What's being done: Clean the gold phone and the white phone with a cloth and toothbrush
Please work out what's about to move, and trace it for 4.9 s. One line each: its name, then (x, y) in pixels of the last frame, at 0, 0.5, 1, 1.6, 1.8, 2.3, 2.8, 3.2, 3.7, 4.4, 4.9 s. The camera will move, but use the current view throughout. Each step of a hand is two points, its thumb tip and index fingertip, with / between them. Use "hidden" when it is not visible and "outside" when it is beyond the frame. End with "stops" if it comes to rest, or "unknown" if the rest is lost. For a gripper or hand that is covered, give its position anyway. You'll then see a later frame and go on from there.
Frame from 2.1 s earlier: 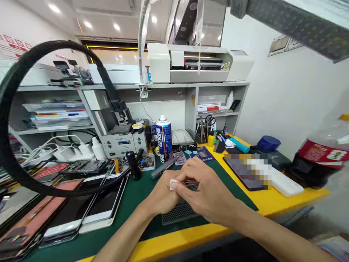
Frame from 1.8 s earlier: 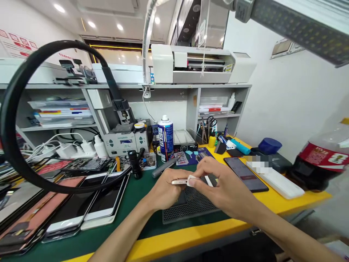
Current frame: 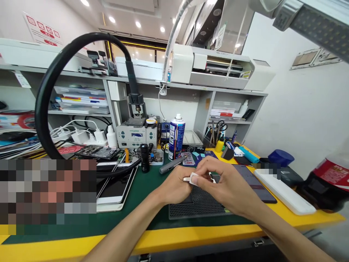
gold phone: (189, 179) (192, 178) (195, 177) (195, 175) (194, 177) (196, 177) (196, 177) (195, 177) (195, 177) (193, 177) (188, 175)
small white cloth: (194, 178) (186, 176) (208, 177) (221, 175) (227, 173) (223, 165) (217, 182) (208, 179) (208, 183) (202, 180) (197, 179)
left hand: (195, 182)/(207, 191) (193, 185)/(210, 188) (190, 185)/(209, 186) (189, 184)/(212, 180) (190, 184)/(213, 178) (190, 184)/(214, 177) (191, 184)/(216, 179) (191, 185)/(207, 191) (192, 185)/(207, 189) (200, 182)/(210, 190) (196, 180)/(200, 190)
right hand: (193, 176)/(198, 184) (186, 174)/(192, 182) (208, 173)/(212, 182) (223, 173)/(224, 179) (227, 166)/(229, 177) (228, 162)/(224, 168) (224, 171)/(220, 184) (208, 169)/(204, 173) (209, 176)/(210, 181) (201, 174)/(202, 168) (196, 174)/(196, 171)

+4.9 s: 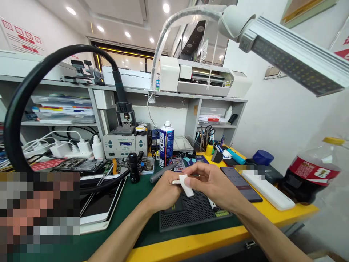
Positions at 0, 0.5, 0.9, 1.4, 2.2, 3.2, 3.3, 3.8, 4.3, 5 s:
gold phone: (178, 182) (184, 180) (185, 182) (183, 182) (186, 176) (190, 178) (192, 179) (190, 180) (193, 183) (193, 182)
small white cloth: (186, 186) (215, 164) (232, 155) (221, 151) (220, 155) stops
white toothbrush: (210, 200) (210, 200) (210, 200) (210, 200) (219, 178) (218, 204) (199, 213) (219, 206) (199, 214) (200, 213)
left hand: (186, 186)/(190, 197) (180, 190)/(201, 182) (184, 189)/(201, 182) (187, 187)/(201, 182) (196, 182)/(200, 175) (199, 181)/(205, 175) (199, 181)/(204, 176) (200, 182)/(206, 176) (201, 183)/(207, 179) (200, 182)/(207, 180)
right hand: (184, 180)/(184, 178) (214, 159)/(213, 161) (229, 153)/(229, 150) (219, 147)/(221, 147) (216, 173)/(216, 182) (219, 207)/(212, 227) (206, 212)/(199, 235) (221, 207)/(215, 228) (206, 212)/(204, 235) (207, 212)/(201, 238)

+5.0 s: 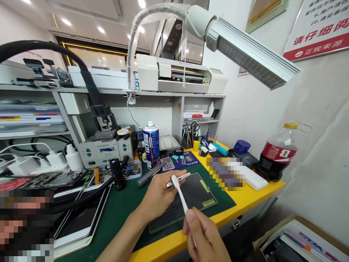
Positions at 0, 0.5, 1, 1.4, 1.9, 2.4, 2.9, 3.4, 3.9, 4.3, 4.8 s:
gold phone: (178, 180) (179, 179) (178, 179) (179, 181) (179, 181) (178, 182) (179, 181) (177, 182) (179, 182) (176, 187) (176, 187)
white toothbrush: (186, 209) (179, 213) (190, 208) (198, 203) (184, 212) (197, 204) (189, 211) (194, 207) (192, 214) (206, 210) (187, 213)
left hand: (185, 179)/(191, 176) (184, 180)/(190, 173) (184, 180)/(190, 172) (186, 180)/(193, 178) (184, 181)/(192, 174) (186, 181)/(193, 184) (185, 181)/(192, 175) (185, 182)/(193, 177) (186, 184)/(192, 178) (175, 191)/(192, 185) (183, 188)/(192, 185)
right hand: (191, 206)/(188, 232) (179, 215)/(176, 243) unknown

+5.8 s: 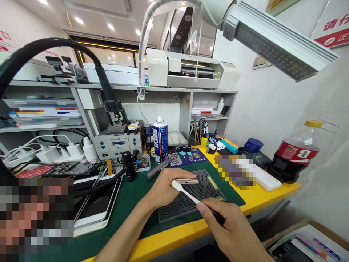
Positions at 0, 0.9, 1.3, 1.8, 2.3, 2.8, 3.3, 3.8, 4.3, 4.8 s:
white toothbrush: (198, 203) (197, 205) (214, 202) (219, 205) (215, 202) (207, 217) (213, 207) (216, 199) (221, 199) (214, 218)
left hand: (192, 182)/(201, 180) (190, 183)/(200, 179) (182, 186)/(200, 180) (180, 186)/(199, 181) (180, 187)/(200, 182) (183, 188)/(201, 183) (182, 187)/(203, 183) stops
right hand: (200, 206)/(208, 224) (199, 207)/(204, 222) (216, 207)/(213, 212) (220, 209)/(217, 219) (217, 205)/(219, 218) (207, 217)/(211, 248) (213, 210)/(218, 228) (220, 205)/(215, 203) (225, 206)/(220, 198) (216, 218)/(228, 257)

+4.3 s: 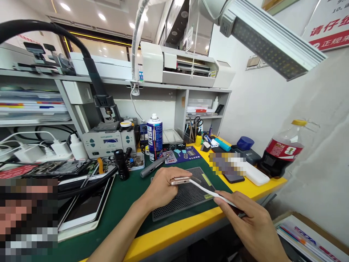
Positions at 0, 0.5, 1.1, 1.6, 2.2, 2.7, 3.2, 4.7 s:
white toothbrush: (215, 195) (208, 214) (209, 211) (209, 212) (209, 213) (210, 213) (204, 212) (195, 206)
left hand: (174, 185)/(196, 178) (173, 186)/(195, 176) (178, 184)/(197, 173) (178, 184)/(196, 173) (176, 185)/(196, 173) (176, 185)/(196, 172) (176, 184)/(195, 172) (176, 177)/(193, 168)
right hand: (219, 201)/(214, 194) (210, 214)/(220, 250) (210, 211)/(213, 244) unknown

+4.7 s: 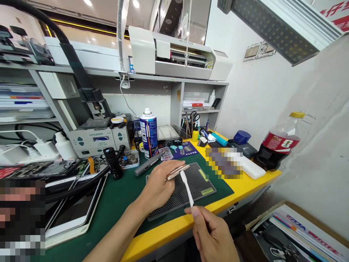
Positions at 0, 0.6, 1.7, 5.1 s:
white toothbrush: (192, 204) (198, 205) (191, 195) hidden
left hand: (172, 175)/(189, 164) (171, 176)/(188, 166) (172, 176)/(193, 165) (176, 169)/(187, 174)
right hand: (193, 207)/(184, 217) (201, 203)/(190, 220) (193, 198)/(184, 203) unknown

